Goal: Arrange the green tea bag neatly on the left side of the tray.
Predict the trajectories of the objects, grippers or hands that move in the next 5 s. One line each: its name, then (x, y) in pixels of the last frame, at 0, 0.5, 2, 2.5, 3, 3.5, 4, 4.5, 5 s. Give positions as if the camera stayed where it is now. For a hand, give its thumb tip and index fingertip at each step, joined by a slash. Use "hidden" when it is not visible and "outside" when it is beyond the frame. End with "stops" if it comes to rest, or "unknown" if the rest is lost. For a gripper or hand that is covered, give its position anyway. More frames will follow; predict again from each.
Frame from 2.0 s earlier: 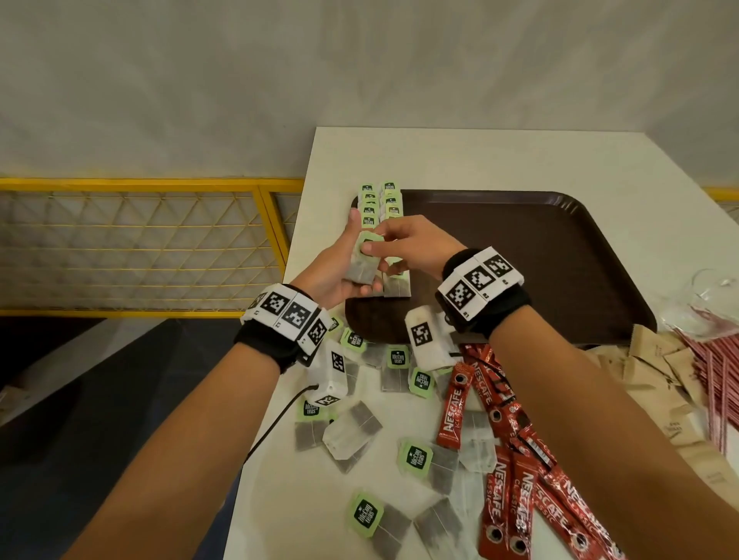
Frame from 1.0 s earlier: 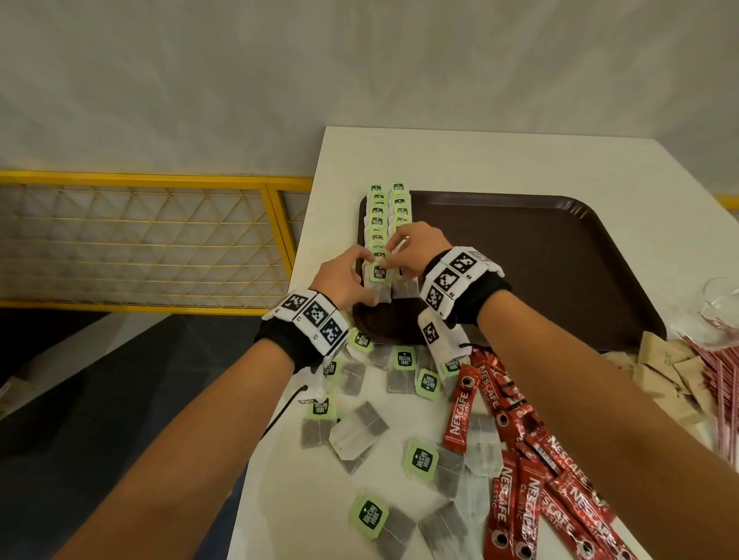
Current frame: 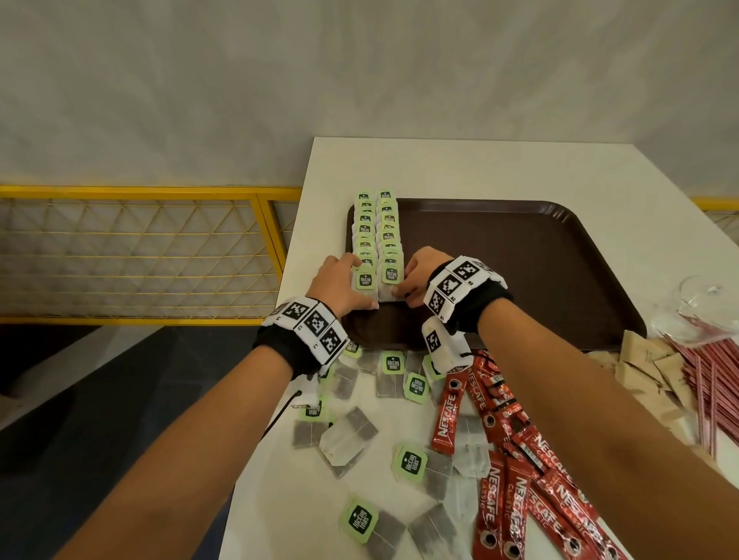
green tea bag: (357, 352) (357, 352) (349, 363) (316, 312) (311, 330) (317, 346) (282, 320) (292, 346) (266, 363)
green tea bag: (391, 373) (391, 373) (380, 391) (381, 390) (384, 395) (331, 337) hidden hidden hidden
green tea bag: (348, 435) (348, 435) (348, 435) (348, 435) (348, 435) (348, 435) (338, 419) (314, 386) hidden
green tea bag: (343, 464) (343, 464) (343, 464) (343, 464) (343, 464) (343, 464) (343, 464) (343, 464) (320, 427)
left hand: (377, 304)/(359, 263) (369, 298)/(354, 270) (355, 354)/(342, 342) (320, 284)/(315, 290) (319, 299)/(319, 302) (327, 302)/(346, 312) (283, 303)/(284, 292) (301, 298)/(322, 302) (298, 388)/(294, 370)
right hand: (384, 298)/(401, 290) (384, 294)/(393, 281) (384, 413)/(375, 370) (380, 411)/(369, 368) (385, 385)/(383, 380) (335, 330)/(334, 318) (339, 437)/(337, 406) (315, 383)/(314, 378) (307, 445)/(336, 398)

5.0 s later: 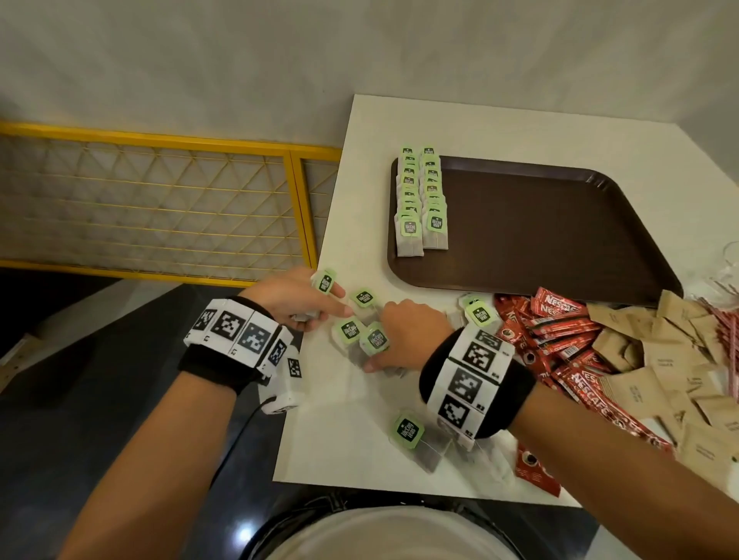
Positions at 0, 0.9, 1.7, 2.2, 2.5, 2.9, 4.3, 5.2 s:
green tea bag: (321, 289) (303, 249) (343, 237) (383, 233) (389, 233) (389, 232) (393, 234) (397, 243)
green tea bag: (350, 335) hidden (417, 230) (418, 227) (444, 212) (430, 208) (437, 230) (441, 225)
green tea bag: (366, 301) (371, 302) (395, 198) (417, 201) (431, 204) hidden hidden hidden
left hand: (349, 315)/(344, 300) (326, 252)/(330, 240) (353, 198)/(368, 197) (395, 205)/(409, 208) (401, 205)/(411, 204) (412, 212)/(412, 210) (409, 225)/(412, 231) (411, 236)/(416, 239)
right hand: (358, 365)/(383, 329) (359, 324)/(374, 289) (385, 239)/(393, 222) (387, 231)/(412, 206) (424, 205)/(436, 197) (408, 194)/(426, 214) (415, 246)/(440, 244) (431, 229)/(451, 235)

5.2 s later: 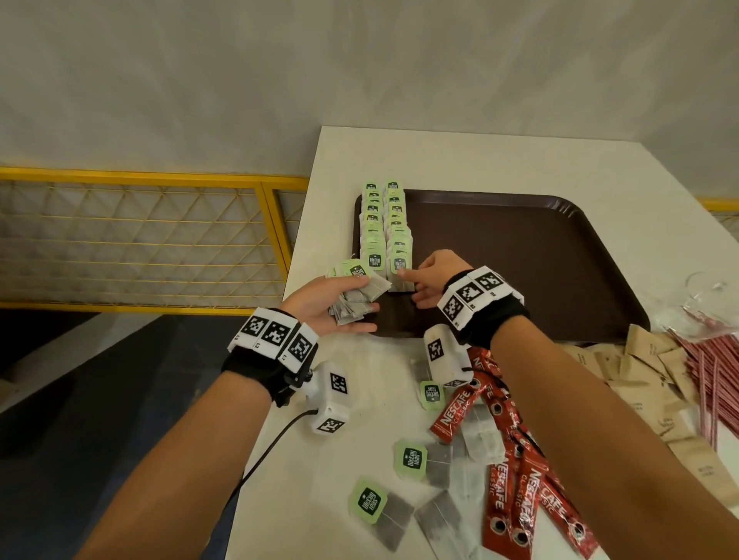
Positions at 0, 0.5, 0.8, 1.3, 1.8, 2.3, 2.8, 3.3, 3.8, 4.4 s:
green tea bag: (357, 292) (352, 295) (350, 295) (343, 294) (316, 287) (328, 281) (335, 275) (341, 269) (349, 263) (331, 284)
left hand: (371, 284)/(377, 286) (366, 285)/(372, 286) (365, 285)/(369, 283) (365, 279)/(370, 267) (337, 274)/(339, 260) (360, 278)/(347, 277) (368, 304)/(349, 267) (376, 283)/(355, 250) (371, 225)/(375, 234) (359, 272)/(355, 270)
right hand: (394, 273)/(414, 277) (400, 334)/(404, 332) (396, 330)/(401, 328) (384, 272)/(383, 274) (381, 266)/(378, 264) (388, 283)/(400, 277) (397, 284)/(407, 281) (394, 277)/(410, 276) (363, 266)/(370, 259) (396, 274)/(401, 273)

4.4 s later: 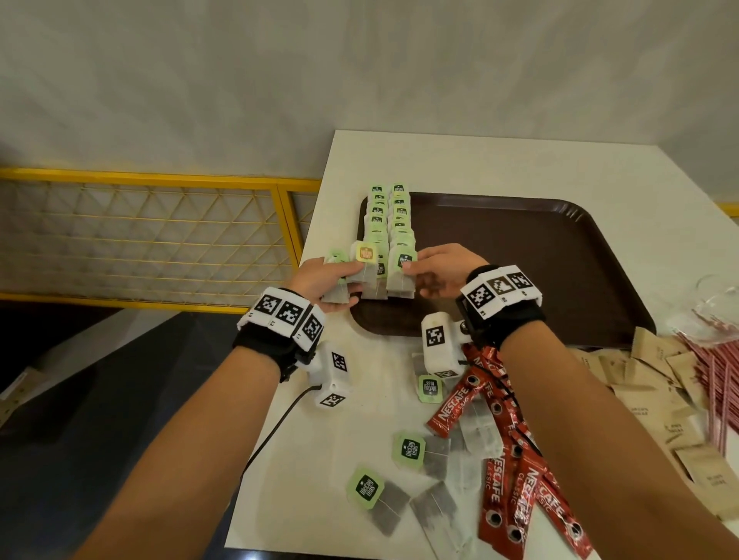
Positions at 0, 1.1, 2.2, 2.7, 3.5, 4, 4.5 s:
green tea bag: (337, 279) hidden (360, 259) (360, 251) (359, 253) (372, 298) (374, 297)
left hand: (365, 268)/(361, 267) (376, 309)/(368, 271) (372, 209)/(363, 229) (351, 217)/(367, 221) (362, 233)/(366, 237) (376, 283)/(375, 278) (376, 317)/(376, 289)
right hand: (401, 271)/(405, 270) (398, 302)/(406, 286) (383, 242)/(388, 242) (354, 250)/(355, 217) (385, 247)/(395, 242) (401, 298)/(408, 288) (393, 314)/(414, 290)

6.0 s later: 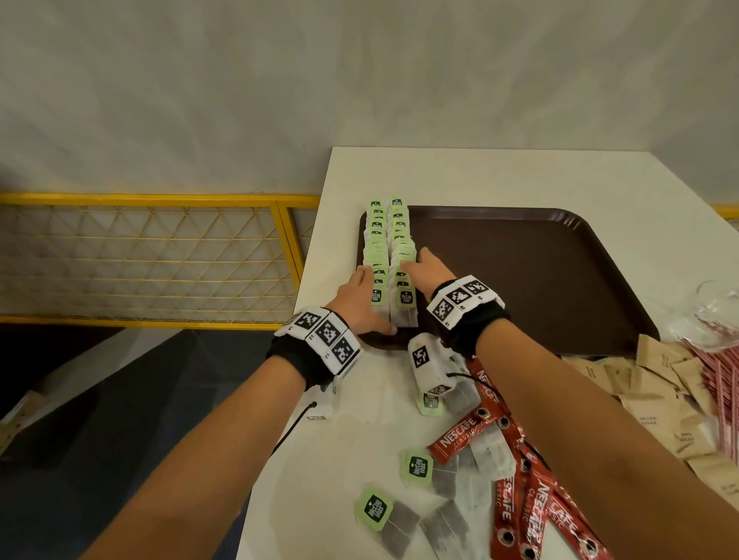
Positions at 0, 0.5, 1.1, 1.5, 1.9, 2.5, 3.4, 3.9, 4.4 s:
green tea bag: (387, 518) (387, 518) (387, 518) (387, 518) (387, 518) (406, 454) (385, 442) (381, 427) (389, 404)
left hand: (396, 330)/(368, 265) (393, 327)/(364, 262) (388, 329)/(363, 263) (392, 320)/(367, 257) (408, 470)/(399, 411) (423, 494)/(425, 411) (384, 465)/(381, 417) (384, 443)/(383, 408) (389, 422)/(412, 400)
right hand: (402, 263)/(424, 250) (398, 264)/(425, 240) (394, 325)/(409, 304) (405, 310)/(423, 284) (415, 407)/(411, 378) (443, 427)/(428, 393) (476, 467)/(465, 440) (455, 510)/(425, 464) (455, 515)/(423, 449)

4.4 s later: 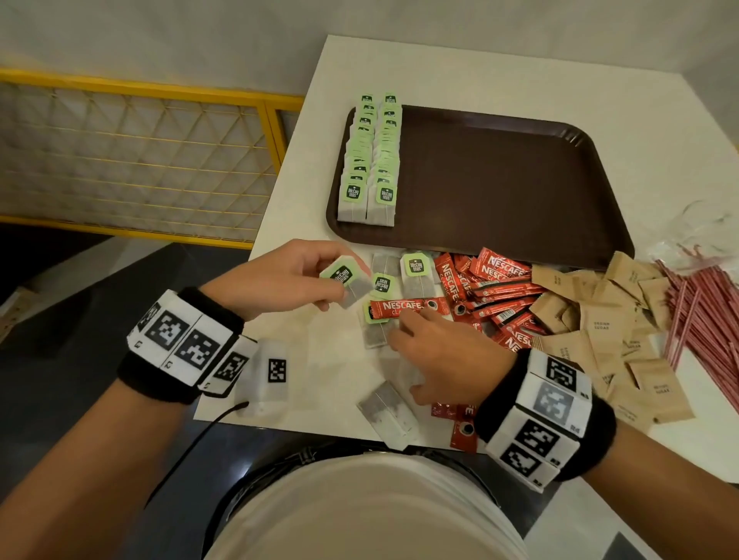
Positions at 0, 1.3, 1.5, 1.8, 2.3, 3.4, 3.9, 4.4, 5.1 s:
green tea bag: (349, 279) (341, 254) (306, 241) (302, 241) (293, 238) (291, 243) (298, 244) (306, 248) (338, 254)
green tea bag: (389, 415) (389, 415) (389, 415) (380, 395) hidden hidden hidden hidden hidden
green tea bag: (418, 275) (418, 275) (418, 275) (418, 275) (418, 275) (402, 266) (419, 284) (417, 293) (421, 256)
left hand: (348, 298)/(371, 277) (355, 218)/(376, 234) (316, 215)/(334, 211) (313, 217)/(328, 208) (304, 213)/(317, 201) (304, 209)/(309, 193) (311, 209)/(316, 196) (320, 212)/(325, 200) (350, 212)/(355, 205)
right hand: (403, 388)/(383, 334) (358, 232)/(349, 196) (367, 399)/(343, 342) (382, 407)/(360, 373) (352, 366)/(366, 331) (399, 275)/(386, 248) (413, 290)/(409, 261) (411, 324)/(398, 284) (415, 285)/(414, 259)

